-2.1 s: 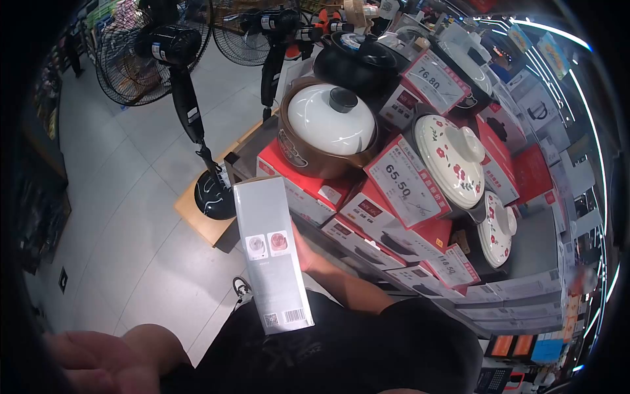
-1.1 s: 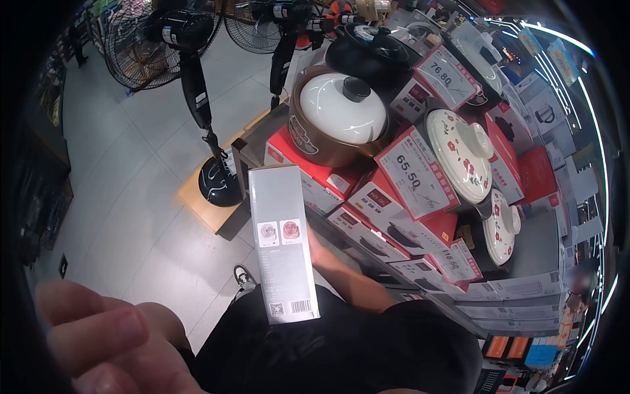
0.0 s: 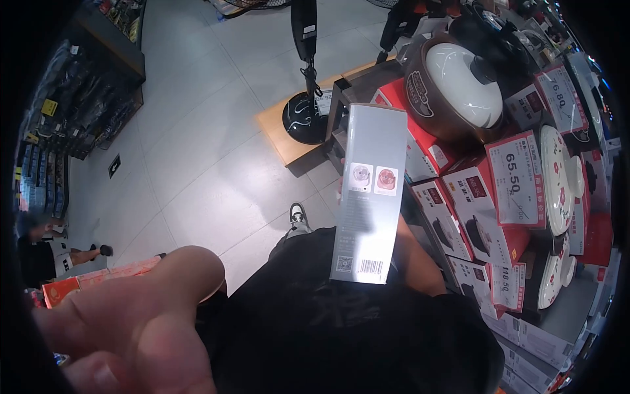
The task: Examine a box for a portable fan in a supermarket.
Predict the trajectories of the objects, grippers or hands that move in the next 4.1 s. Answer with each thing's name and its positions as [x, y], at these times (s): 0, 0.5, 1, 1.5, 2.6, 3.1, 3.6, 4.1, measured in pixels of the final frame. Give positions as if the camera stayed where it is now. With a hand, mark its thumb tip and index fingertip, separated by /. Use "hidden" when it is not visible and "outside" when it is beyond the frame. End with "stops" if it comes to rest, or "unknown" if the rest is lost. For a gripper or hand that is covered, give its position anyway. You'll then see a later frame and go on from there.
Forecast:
grey portable fan box: [371, 193] [385, 186] [354, 163] [359, 165] [361, 168] [359, 168] [332, 183] [372, 197]
left hand: outside/[117, 393] [265, 243]/[242, 182] [333, 245]/[322, 193] [334, 245]/[327, 198] [334, 247]/[327, 202] [331, 254]/[322, 200] [297, 213]/[282, 179] [297, 213]/[288, 194]
right hand: [387, 163]/[348, 161] [383, 172]/[355, 168] [377, 131]/[342, 135] [377, 130]/[339, 131] [382, 129]/[337, 135] [383, 130]/[341, 131] [359, 204]/[377, 159] [377, 219]/[399, 206]

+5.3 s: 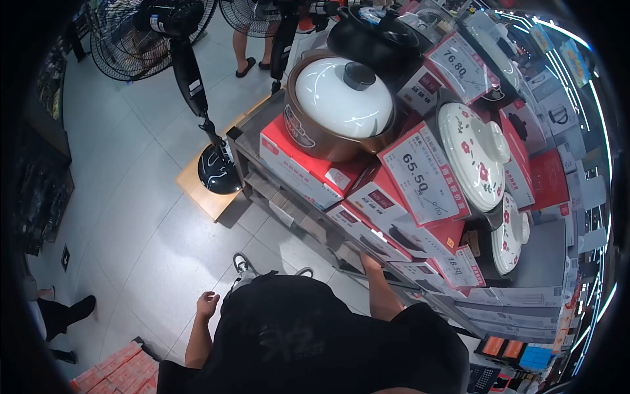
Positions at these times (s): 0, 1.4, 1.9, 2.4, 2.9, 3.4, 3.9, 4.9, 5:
grey portable fan box: hidden [348, 255] [296, 278] [240, 288] [254, 300] [267, 304] [253, 307] stops
left hand: [218, 296]/[213, 294] [242, 300]/[238, 298] [251, 299]/[237, 273] [217, 325]/[181, 285] [256, 367]/[203, 340] [250, 369]/[217, 340] [248, 374]/[209, 338] [245, 380]/[217, 332] [245, 381]/[217, 332]
right hand: [361, 242]/[368, 234] [358, 267]/[364, 252] [316, 293]/[324, 266] [285, 283]/[301, 227] [261, 282]/[240, 260] [279, 285]/[254, 270] [272, 285]/[244, 270] [278, 276]/[248, 275] [283, 273]/[249, 272]

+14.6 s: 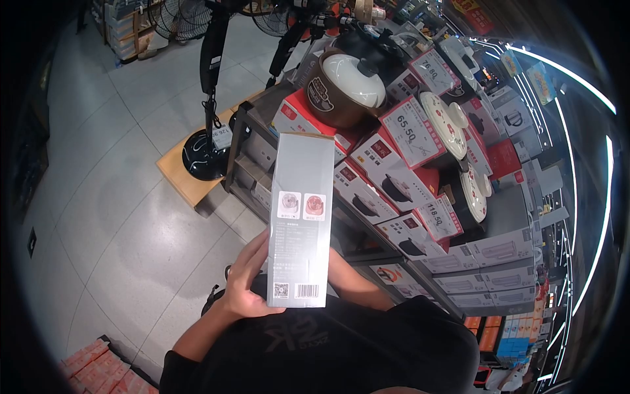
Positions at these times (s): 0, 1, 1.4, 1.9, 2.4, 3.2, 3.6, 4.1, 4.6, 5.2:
grey portable fan box: [300, 220] [301, 219] [300, 219] [297, 218] [298, 217] [299, 218] [300, 217] [304, 216] [311, 211] [319, 202]
left hand: [291, 304]/[272, 239] [291, 303]/[273, 238] [291, 302]/[271, 238] [291, 303]/[269, 236] [290, 301]/[270, 236] [291, 300]/[273, 235] [293, 299]/[268, 235] [295, 298]/[278, 235] [303, 293]/[283, 230] [300, 285]/[288, 223]

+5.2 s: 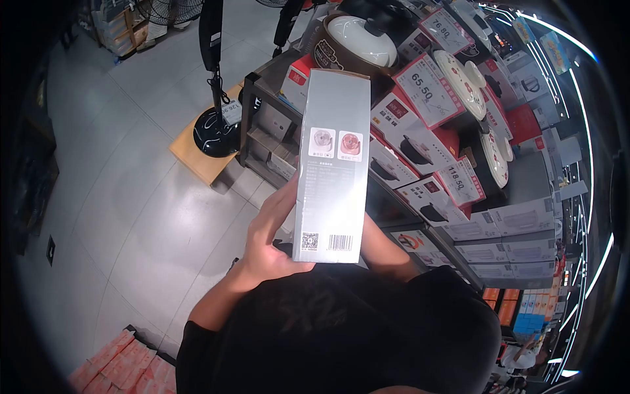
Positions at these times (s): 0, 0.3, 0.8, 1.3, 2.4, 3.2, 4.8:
grey portable fan box: [334, 164] [331, 162] [325, 160] [324, 157] [319, 156] stops
left hand: [317, 255]/[301, 188] [316, 255]/[297, 185] [313, 254]/[292, 185] [310, 250]/[292, 181] [308, 249]/[287, 180] [301, 247]/[281, 179] unknown
right hand: [337, 170]/[305, 159] [339, 150]/[301, 157] [324, 160]/[296, 157] [328, 152]/[297, 155] [337, 142]/[295, 150] [330, 137]/[285, 150] [329, 137]/[285, 149]

